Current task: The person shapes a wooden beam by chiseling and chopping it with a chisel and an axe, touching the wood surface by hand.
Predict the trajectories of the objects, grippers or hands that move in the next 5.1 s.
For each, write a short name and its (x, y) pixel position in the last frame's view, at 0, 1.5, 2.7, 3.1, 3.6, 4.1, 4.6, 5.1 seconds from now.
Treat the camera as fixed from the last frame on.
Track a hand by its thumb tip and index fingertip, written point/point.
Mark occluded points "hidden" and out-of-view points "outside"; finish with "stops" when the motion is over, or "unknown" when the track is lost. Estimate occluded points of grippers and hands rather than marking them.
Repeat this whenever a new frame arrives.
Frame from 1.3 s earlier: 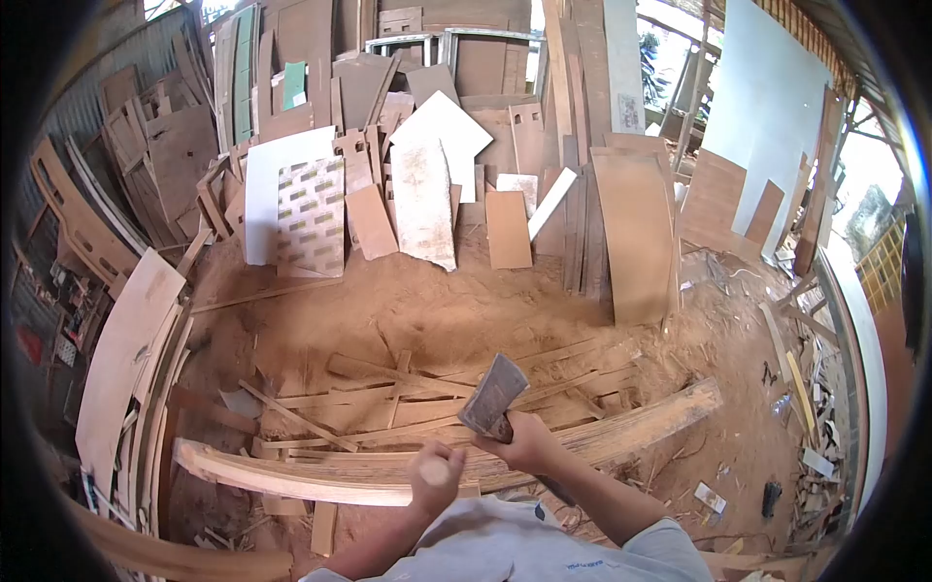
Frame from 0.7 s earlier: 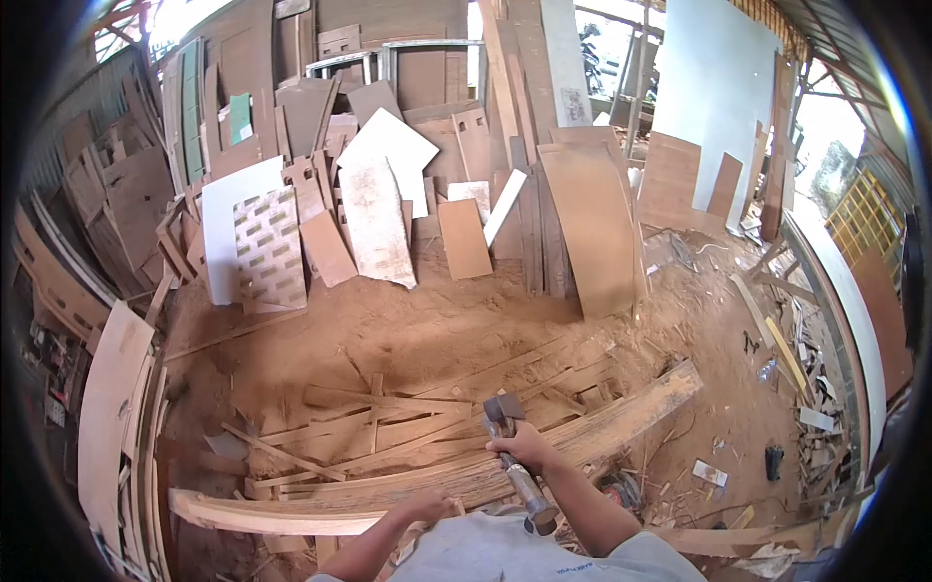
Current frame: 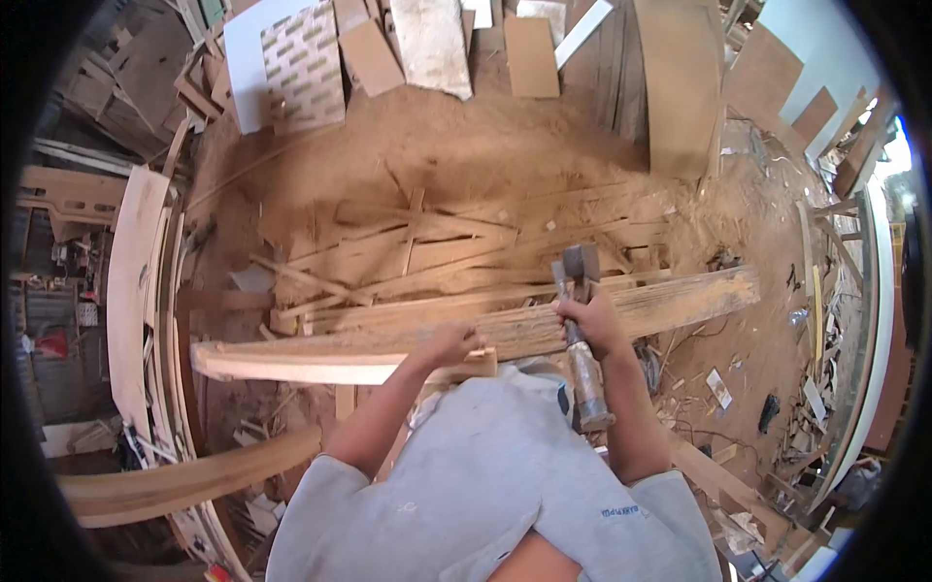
axe with dark handle: (585, 288) (564, 263) (414, 293) (330, 307) (309, 294) (273, 305) (252, 312) (233, 308)
narrow chisel with wooden handle: (580, 356) (577, 330) (427, 349) (341, 358) (325, 349) (270, 359) (183, 339) (188, 332)
pale grooved wooden plank: (342, 367) (354, 364) (315, 364) (339, 370) (391, 362) (380, 354) stops
left hand: (483, 340)/(480, 341) (475, 335)/(471, 337) (265, 384)/(256, 352) (285, 378)/(283, 367) (331, 374)/(324, 356) (252, 364)/(234, 339) (188, 329)/(190, 335) (194, 322)/(196, 332)
right hand: (554, 305)/(562, 302) (541, 281)/(549, 276) (395, 306)/(406, 304) (318, 321)/(330, 319) (297, 316)/(310, 309) (267, 322)/(276, 318) (242, 316)/(254, 319) (226, 315)/(236, 317)

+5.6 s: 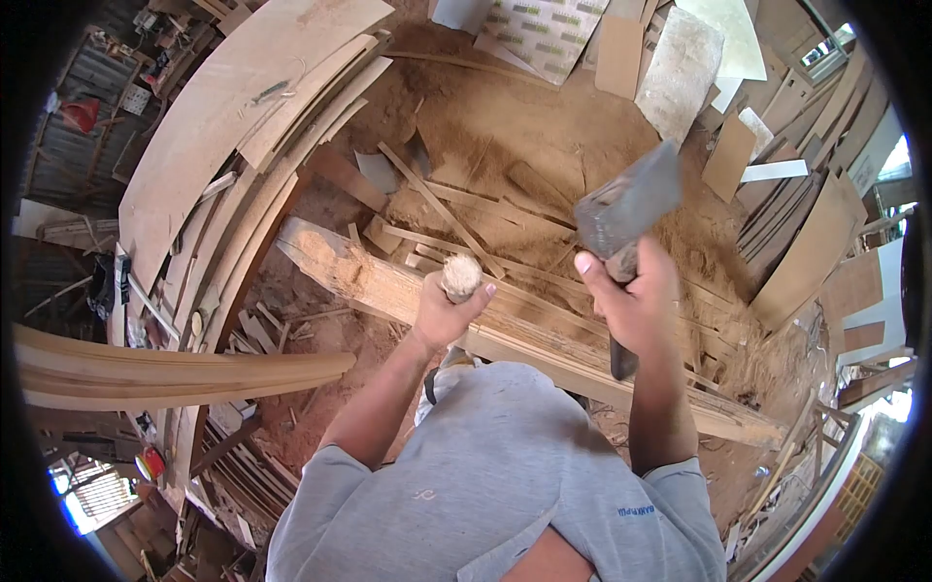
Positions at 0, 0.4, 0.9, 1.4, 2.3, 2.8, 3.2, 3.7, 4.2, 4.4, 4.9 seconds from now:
axe with dark handle: (623, 240) (522, 289) (521, 296) (524, 309) (615, 250) (673, 246) (589, 267) (654, 322) (595, 352) (532, 306) (520, 332)
narrow chisel with wooden handle: (462, 282) (459, 313) (457, 314) (456, 324) (477, 289) (495, 303) (420, 311) (469, 330) (468, 343) (454, 329) (453, 344)
left hand: (492, 288)/(480, 297) (491, 305)/(489, 305) (493, 308)/(489, 311) (485, 323)/(480, 312) (505, 296)/(497, 306) (515, 312)/(513, 309) (455, 305)/(452, 312) (495, 328)/(487, 326) (499, 332)/(489, 334) (485, 324)/(474, 322) (473, 334)/(466, 323)
right hand: (582, 258)/(601, 252) (531, 305)/(543, 293) (536, 320)/(544, 302) (534, 330)/(541, 308) (569, 292)/(588, 268) (594, 282)/(616, 256) (558, 319)/(575, 294) (565, 332)/(581, 312) (530, 348)/(544, 332) (530, 341)/(552, 325) (529, 356)/(537, 341)

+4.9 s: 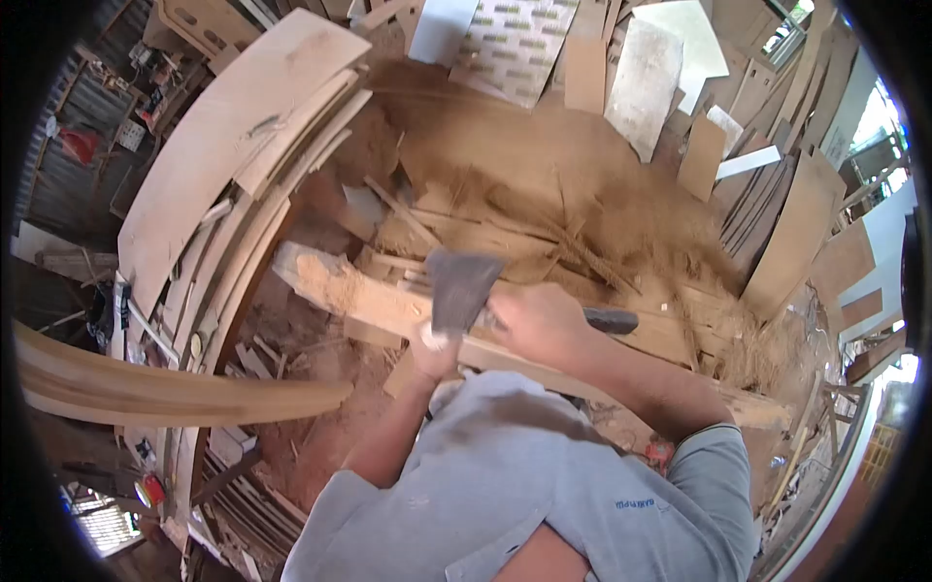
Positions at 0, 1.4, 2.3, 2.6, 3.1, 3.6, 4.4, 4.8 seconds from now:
axe with dark handle: (488, 301) (479, 266) (477, 272) (478, 262) (529, 184) (512, 246) (469, 267) (483, 274)
narrow chisel with wooden handle: (435, 336) (434, 323) (447, 308) (447, 299) (447, 285) hidden hidden hidden
left hand: (454, 325)/(447, 315) (459, 315)/(455, 300) (475, 302)/(469, 273) (464, 302)/(463, 275) (470, 289)/(465, 283) (469, 302)/(462, 288) (466, 292)/(463, 273) (473, 304)/(470, 288)
right hand: (498, 322)/(505, 309) (491, 293)/(500, 270) (490, 286)/(501, 267) (480, 285)/(482, 261) (501, 243)/(517, 208) (487, 274)/(494, 247) (487, 287)/(498, 264) (498, 294)/(505, 280)

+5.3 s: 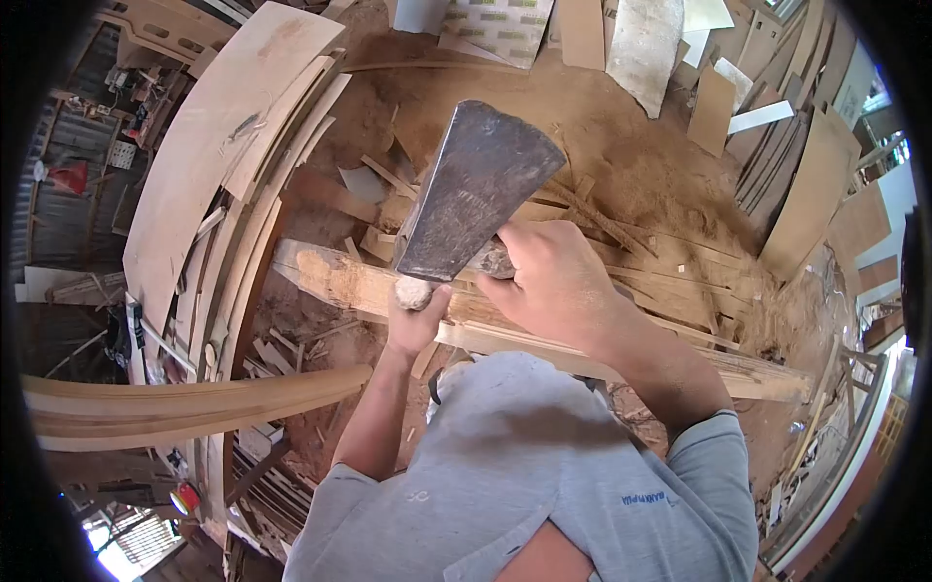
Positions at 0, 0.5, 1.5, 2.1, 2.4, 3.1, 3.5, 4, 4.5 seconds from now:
axe with dark handle: (478, 211) (470, 273) (482, 248) (474, 256) (486, 230) (511, 231) (526, 248) (561, 248) (557, 249)
narrow chisel with wooden handle: (414, 294) (444, 308) (440, 301) (408, 307) (426, 300) (395, 313) (578, 371) (581, 350) (572, 352)
pale grooved wooden plank: (571, 358) (571, 358) (571, 358) (571, 358) (571, 358) (571, 358) (571, 358) (602, 356) (600, 356)
left hand: (444, 291)/(445, 285) (469, 296)/(465, 272) (468, 301)/(465, 274) (438, 298)/(438, 302) (458, 297)/(454, 292) (432, 293)/(427, 302) (553, 366)/(572, 340) (444, 348)/(450, 327) (441, 353)/(454, 325)
right hand: (482, 279)/(490, 242) (497, 298)/(500, 275) (496, 291)/(501, 267) (492, 294)/(492, 261) (499, 286)/(507, 247) (497, 281)/(513, 262) (510, 290)/(521, 280) (543, 284)/(553, 277) (537, 283)/(548, 277)

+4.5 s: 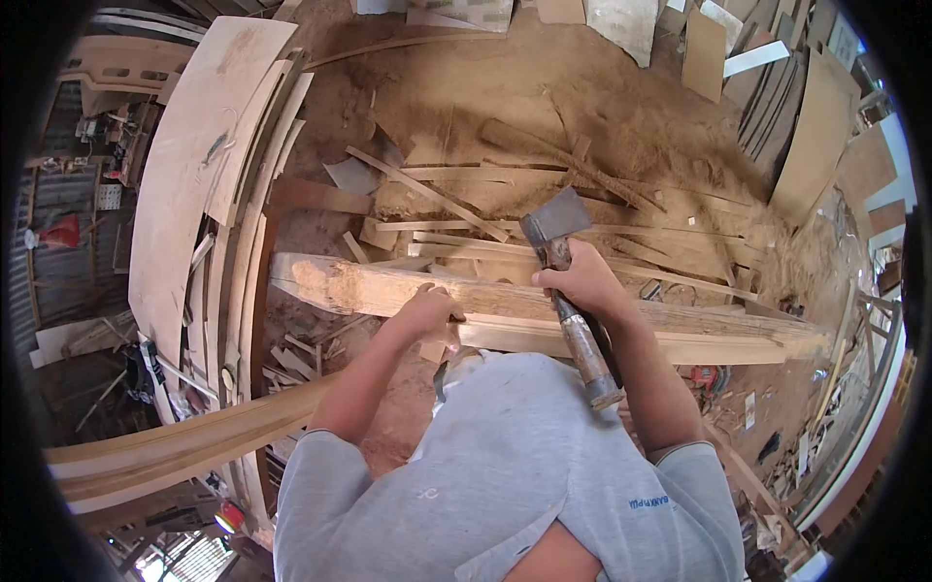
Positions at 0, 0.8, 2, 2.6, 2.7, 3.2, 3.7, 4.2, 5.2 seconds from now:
axe with dark handle: (556, 237) (556, 251) (576, 255) (574, 249) (573, 249) (572, 244) (572, 240) (568, 244) (576, 258)
narrow chisel with wooden handle: (582, 349) (578, 363) (593, 365) (593, 361) (592, 359) (592, 355) (589, 352) (586, 355) (594, 369)
left hand: (448, 355)/(459, 321) (457, 341)/(460, 327) (463, 315)/(459, 309) (467, 308)/(461, 303) (464, 317)/(461, 310) (464, 323)/(465, 316) (456, 315)/(457, 310) (456, 311)/(454, 303) (450, 334)/(452, 325)
right hand: (537, 278)/(550, 269) (537, 293)/(548, 284) (554, 294)/(565, 288) (554, 289)/(566, 283) (554, 289)/(567, 282) (553, 283)/(565, 277) (553, 279)/(564, 273) (549, 284)/(560, 277) (555, 296)/(567, 290)

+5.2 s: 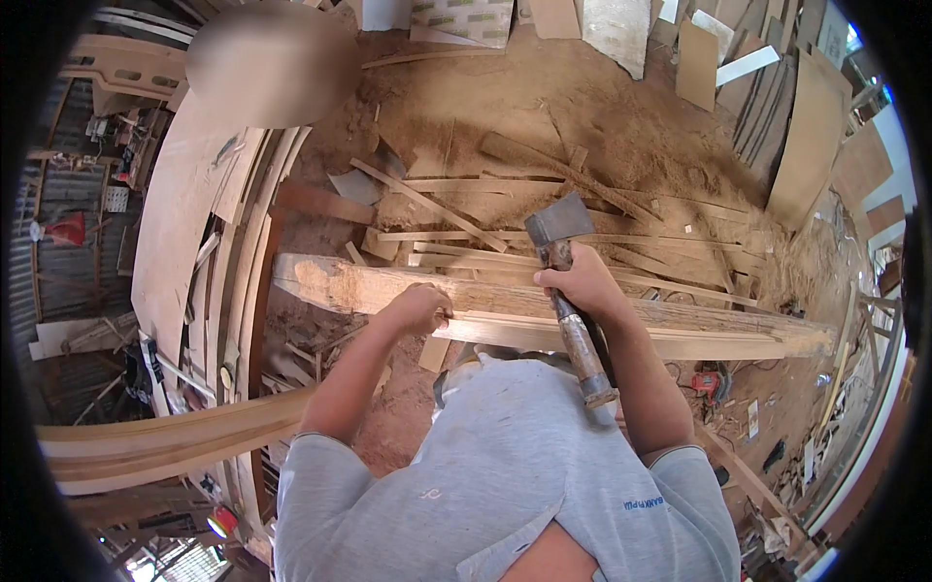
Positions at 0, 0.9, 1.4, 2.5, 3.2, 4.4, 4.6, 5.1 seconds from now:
axe with dark handle: (559, 240) (730, 427) outside outside outside (823, 447) (829, 417) (824, 373)
narrow chisel with wooden handle: (581, 346) (676, 475) (603, 572) outside outside hidden hidden hidden
pale grooved wooden plank: (612, 339) (612, 339) (612, 339) (612, 339) (612, 339) (675, 364) (687, 374) (665, 358)
wide-bladed dark chisel: hidden hidden outside outside outside (840, 466) (845, 440) (823, 387)
left hand: (443, 325)/(444, 317) (665, 436)/(670, 419) (589, 563)/(597, 559) outside outside (690, 380)/(702, 348) (695, 389)/(717, 362) (687, 354)/(707, 330)
right hand: (540, 277)/(552, 272) (713, 431)/(719, 428) (614, 577)/(597, 576) outside outside (819, 436)/(824, 439) (822, 409)/(829, 410) (816, 362)/(823, 363)

